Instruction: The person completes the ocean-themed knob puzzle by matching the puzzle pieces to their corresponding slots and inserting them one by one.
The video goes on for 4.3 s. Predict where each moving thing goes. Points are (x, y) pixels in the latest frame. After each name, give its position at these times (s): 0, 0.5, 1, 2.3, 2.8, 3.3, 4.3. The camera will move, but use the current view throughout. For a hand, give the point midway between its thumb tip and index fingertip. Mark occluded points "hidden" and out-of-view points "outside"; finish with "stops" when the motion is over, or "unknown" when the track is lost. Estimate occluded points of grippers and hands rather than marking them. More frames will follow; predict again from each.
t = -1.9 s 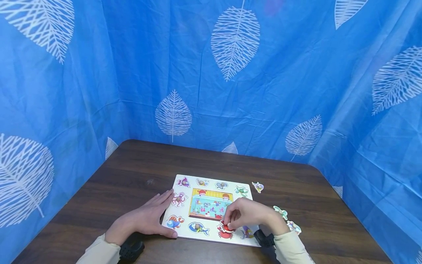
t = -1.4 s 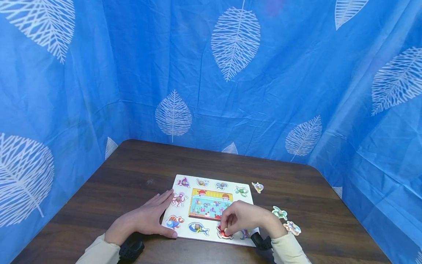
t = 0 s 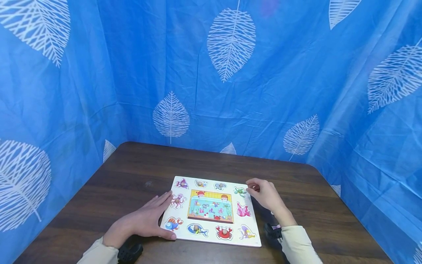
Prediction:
yellow and purple puzzle piece: (256, 188) (257, 187) (255, 191) (254, 191) (249, 192) (245, 195) (242, 211)
right hand: (249, 188) (258, 188) (257, 193) (256, 194) (251, 194) (246, 197) (246, 216)

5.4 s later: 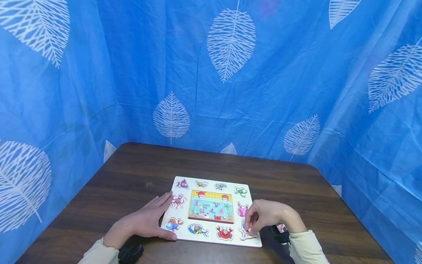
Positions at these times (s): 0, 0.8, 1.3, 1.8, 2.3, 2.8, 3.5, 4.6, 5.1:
green turtle puzzle piece: (278, 214) (278, 214) (278, 214) (278, 214) (278, 214) (279, 213) (278, 212) (275, 200) (267, 195)
right hand: (251, 234) (250, 235) (252, 218) (264, 212) (279, 211) (283, 214) (280, 214) (277, 202) (270, 197)

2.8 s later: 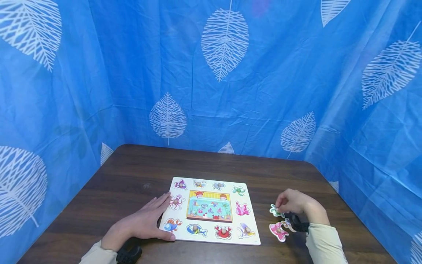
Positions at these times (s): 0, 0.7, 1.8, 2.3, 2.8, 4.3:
green turtle puzzle piece: (277, 210) (276, 210) (272, 198) (264, 193) (259, 191) (244, 190)
right hand: (281, 211) (277, 212) (275, 200) (268, 196) (262, 193) (244, 191)

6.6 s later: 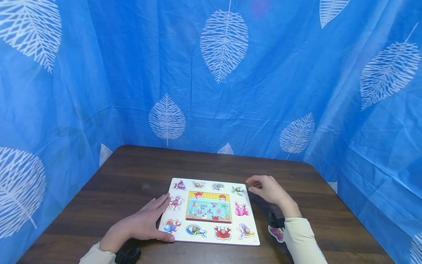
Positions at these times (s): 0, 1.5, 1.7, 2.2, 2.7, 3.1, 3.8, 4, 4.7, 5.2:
blue and orange hermit crab puzzle piece: hidden (287, 225) (287, 225) (287, 225) (289, 225) (284, 219) (269, 210) (265, 208) (260, 202) (250, 196)
right hand: (250, 187) (267, 205) (271, 208) (285, 216) (292, 224) (288, 221) (269, 211) (268, 212) (262, 206) (251, 199)

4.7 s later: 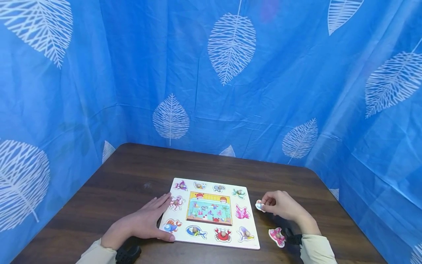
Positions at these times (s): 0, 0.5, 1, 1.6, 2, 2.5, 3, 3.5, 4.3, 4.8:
blue and orange hermit crab puzzle piece: (261, 205) (251, 199) (239, 199) (222, 201) (212, 206) (198, 210) (184, 217) (173, 224) stops
right hand: (263, 210) (252, 202) (239, 202) (222, 206) (212, 209) (199, 213) (185, 219) (174, 226) (170, 229) (172, 220)

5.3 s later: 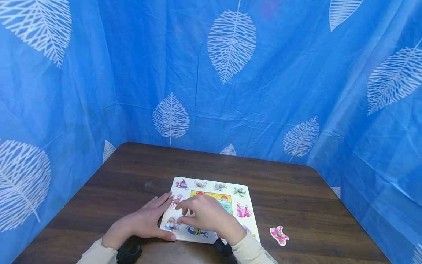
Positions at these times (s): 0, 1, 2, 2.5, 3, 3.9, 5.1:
right hand: (177, 218) (209, 207) (239, 206) (249, 210) (255, 208) (266, 218) (279, 234)

